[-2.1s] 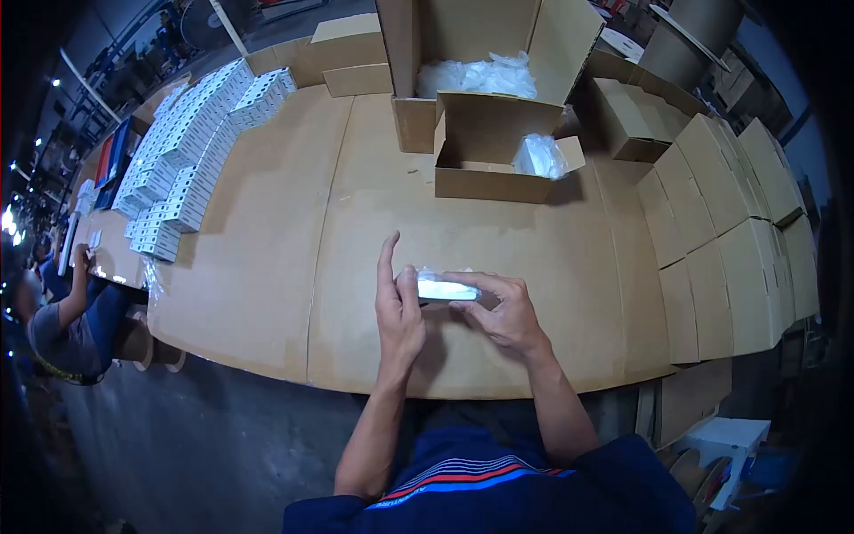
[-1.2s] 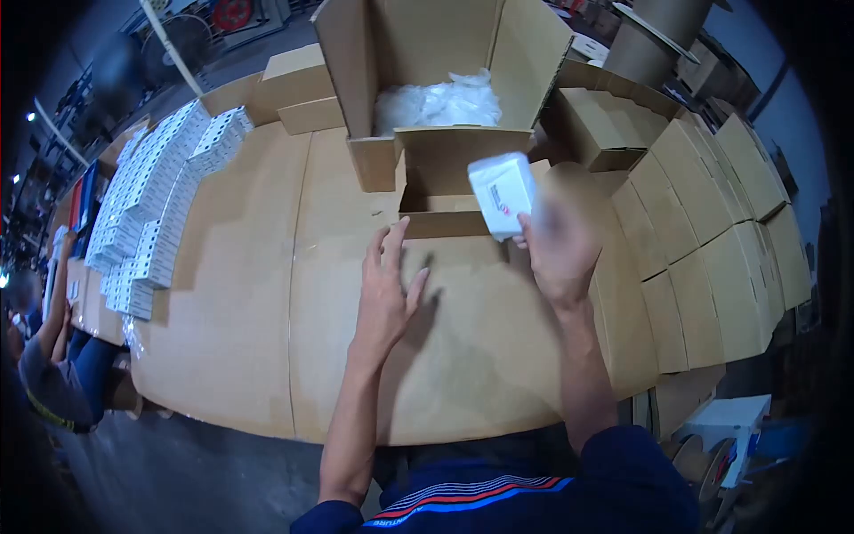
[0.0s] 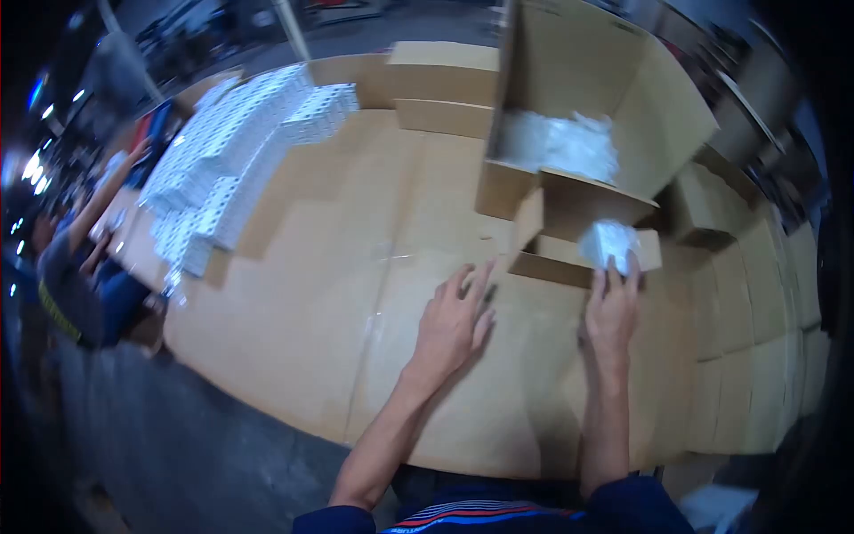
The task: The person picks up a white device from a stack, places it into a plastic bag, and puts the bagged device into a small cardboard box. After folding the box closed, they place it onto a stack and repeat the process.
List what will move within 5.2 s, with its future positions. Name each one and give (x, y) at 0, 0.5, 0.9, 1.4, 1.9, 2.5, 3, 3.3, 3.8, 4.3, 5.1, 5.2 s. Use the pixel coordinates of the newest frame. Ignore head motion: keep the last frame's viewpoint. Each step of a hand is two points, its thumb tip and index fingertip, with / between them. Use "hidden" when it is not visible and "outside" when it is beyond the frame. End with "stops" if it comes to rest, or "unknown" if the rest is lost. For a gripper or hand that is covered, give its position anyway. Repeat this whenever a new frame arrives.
white square device: hidden (206, 167) (206, 167) (206, 165) (221, 179) (603, 139) (634, 119) (636, 118) (619, 107) (607, 324) (593, 385) (587, 381)
clear plastic bag: hidden hidden hidden hidden hidden hidden (545, 126) (545, 87) (599, 127) (576, 373) (549, 402) (544, 401)
left hand: (490, 312)/(490, 260) (254, 257)/(239, 229) (212, 193)/(197, 164) (207, 181)/(205, 158) (223, 206)/(214, 191) (542, 140)/(532, 135) (537, 130)/(530, 116) (537, 83)/(534, 77) (589, 114)/(592, 101) (562, 327)/(542, 318) (533, 390)/(531, 384) (528, 390)/(522, 393)
right hand: (600, 274)/(612, 255) (373, 221)/(364, 167) (241, 172)/(216, 138) (239, 166)/(215, 130) (242, 183)/(238, 146) (601, 168)/(587, 161) (630, 131)/(619, 116) (621, 125)/(622, 106) (608, 125)/(601, 123) (605, 344)/(585, 344) (577, 411)/(571, 386) (569, 404)/(560, 395)

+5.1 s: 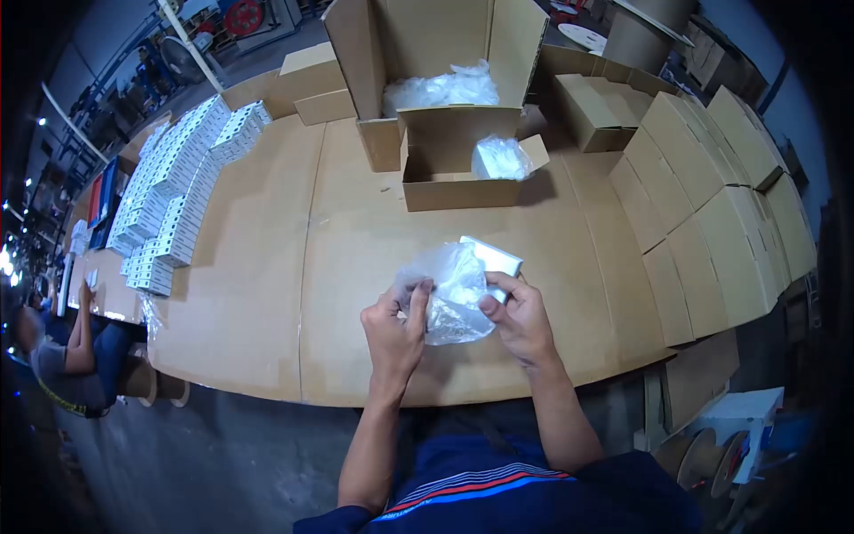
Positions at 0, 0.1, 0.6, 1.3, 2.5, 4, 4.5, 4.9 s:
white square device: (488, 268) (486, 269) (496, 264) (493, 275) (487, 288) (453, 266) (426, 266) (427, 279)
clear plastic bag: (447, 294) (446, 297) (453, 297) (455, 310) (439, 293) (443, 319) (441, 307) (438, 322)
left hand: (423, 281)/(425, 281) (421, 285)/(425, 294) (429, 292)/(422, 271) (437, 298)/(427, 278) (466, 314)/(443, 281) (458, 322)/(436, 295) (453, 320)/(431, 291) (394, 297)/(416, 284)
right hand: (476, 294)/(471, 277) (472, 293)/(466, 291) (476, 289)/(475, 283) (473, 302)/(477, 297) (476, 312)/(479, 306) (490, 274)/(467, 275) (461, 260)/(425, 257) (459, 272)/(439, 241)

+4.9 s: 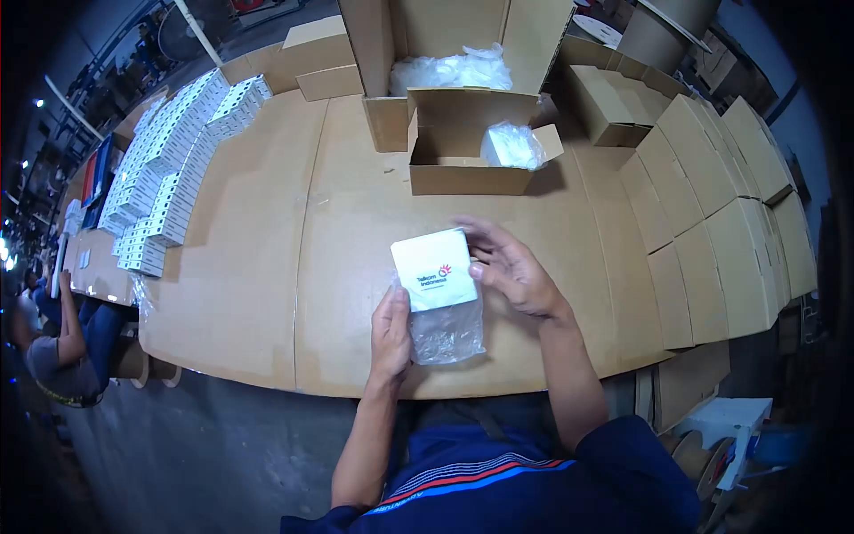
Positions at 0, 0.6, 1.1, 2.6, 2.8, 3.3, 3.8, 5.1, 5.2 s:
white square device: (434, 270) (439, 292) (438, 283) (435, 289) (443, 278) (501, 124) (493, 139) (487, 154) (487, 154)
clear plastic bag: (443, 316) (437, 295) (436, 275) (435, 289) (443, 280) (501, 124) (492, 138) (487, 154) (487, 154)
left hand: (398, 287)/(421, 274) (386, 283)/(403, 255) (403, 278)/(401, 249) (431, 301)/(430, 280) (442, 285)/(441, 264) (417, 203)/(412, 157) (419, 202)/(411, 161) (164, 201)/(151, 183) (159, 191)/(146, 173)
right hand: (469, 265)/(450, 231) (480, 269)/(474, 266) (452, 285)/(455, 253) (468, 298)/(455, 277) (476, 287)/(466, 273) (508, 146)/(517, 129) (493, 152)/(499, 143) (209, 171)/(185, 147) (192, 168)/(171, 146)

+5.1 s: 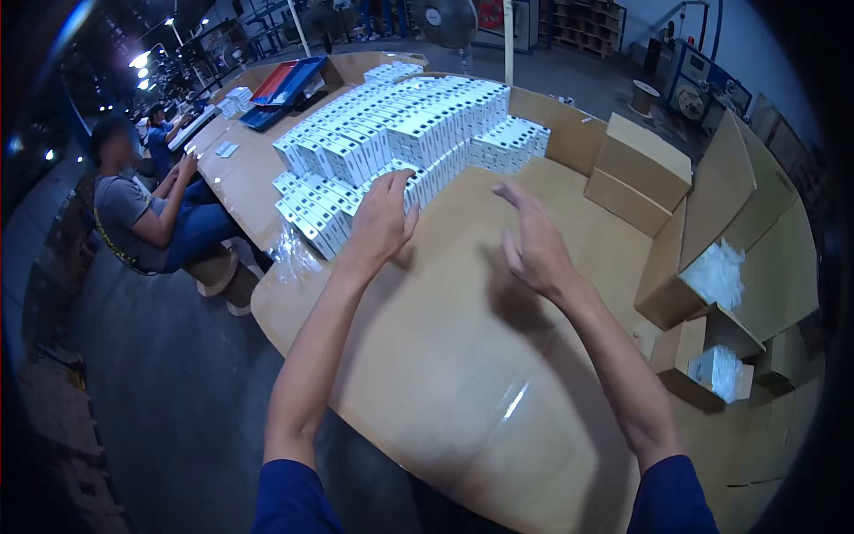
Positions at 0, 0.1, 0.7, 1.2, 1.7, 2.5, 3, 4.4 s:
white square device: (404, 146) (404, 146) (402, 138) (430, 168) (706, 314) (752, 247) (765, 252) (698, 463)
clear plastic bag: hidden hidden hidden hidden hidden (703, 251) (727, 238) (670, 478)
left hand: (414, 207)/(410, 174) (409, 187)/(405, 154) (398, 157)/(405, 132) (416, 186)/(420, 168) (672, 353)/(687, 337) (692, 257)/(691, 245) (725, 235)/(721, 224) (671, 477)/(675, 466)
right hand: (512, 232)/(505, 183) (478, 201)/(467, 154) (441, 158)/(430, 114) (480, 198)/(476, 157) (696, 333)/(691, 316) (744, 264)/(740, 251) (750, 254)/(757, 239) (668, 491)/(677, 468)

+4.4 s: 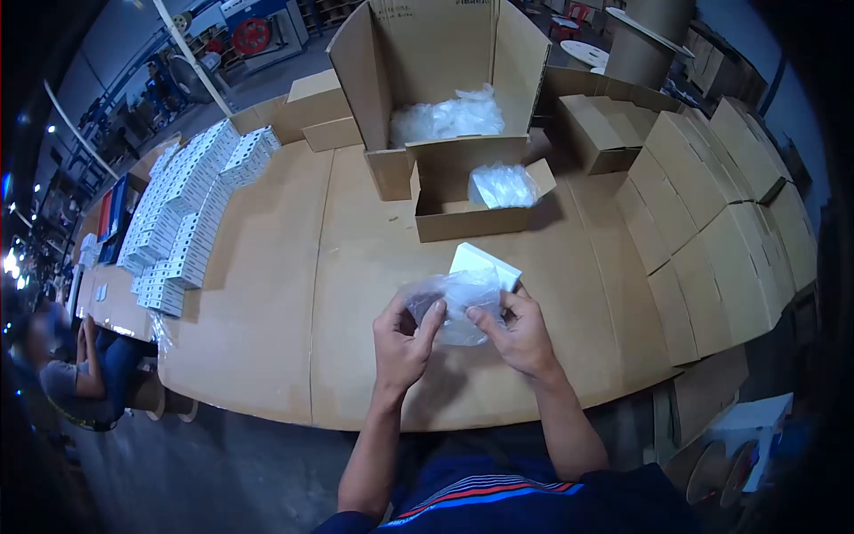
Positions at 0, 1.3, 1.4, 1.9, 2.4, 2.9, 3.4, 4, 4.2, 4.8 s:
white square device: (483, 275) (516, 304) (512, 306) (527, 301) (520, 305) (477, 293) (446, 300) (441, 300) (447, 304) (450, 315)
clear plastic bag: (454, 307) (477, 344) (474, 342) (460, 309) (450, 325) (462, 343) (454, 341) (444, 334) (448, 334) (450, 313)
left hand: (440, 304)/(437, 293) (469, 316)/(463, 287) (474, 311)/(477, 259) (460, 318)/(435, 290) (470, 342)/(451, 324) (473, 355)/(452, 332) (459, 348)/(446, 318) (408, 322)/(426, 307) (406, 322)/(428, 310) (407, 317)/(417, 290)
right hand: (467, 321)/(472, 294) (501, 338)/(505, 328) (497, 341)/(499, 333) (503, 330)/(510, 322) (501, 335)/(500, 326) (509, 306)/(494, 305) (481, 296)/(451, 296) (486, 308)/(480, 304) (488, 306)/(481, 302) (493, 290)/(485, 278)

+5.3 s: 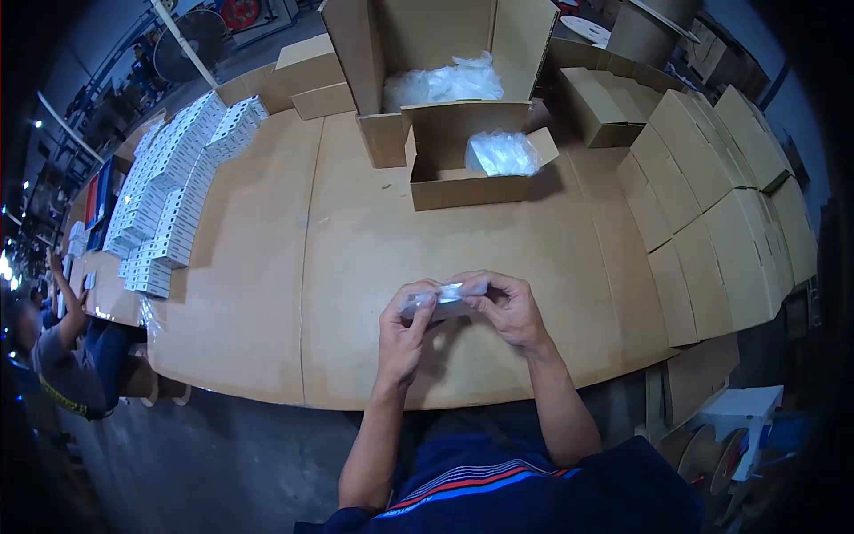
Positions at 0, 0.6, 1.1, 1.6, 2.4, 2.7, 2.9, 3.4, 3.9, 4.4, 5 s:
white square device: (446, 299) (443, 302) (456, 294) (517, 153) (474, 161) (470, 164) (452, 164) stops
clear plastic bag: (446, 296) (443, 293) (456, 296) (515, 151) (474, 160) (470, 162) (453, 163) stops
white square device: hidden hidden hidden hidden hidden hidden (160, 184) (160, 184) (160, 178) (166, 190) (273, 145)
left hand: (430, 295)/(436, 286) (401, 285)/(418, 278) (451, 302)/(450, 289) (469, 187)/(461, 158) (461, 226)/(465, 197) (428, 245)/(424, 222) (310, 285)/(302, 270) (178, 216)/(165, 199) (158, 192)/(152, 173) (160, 204)/(155, 192) (275, 182)/(261, 167)
right hand: (462, 302)/(457, 281) (463, 313)/(454, 288) (480, 308)/(474, 286) (535, 176)/(546, 164) (480, 172)/(485, 163) (482, 176)/(486, 167) (459, 160)/(463, 134) (212, 191)/(199, 179) (180, 168)/(164, 156) (179, 166)/(159, 154) (270, 150)/(260, 149)

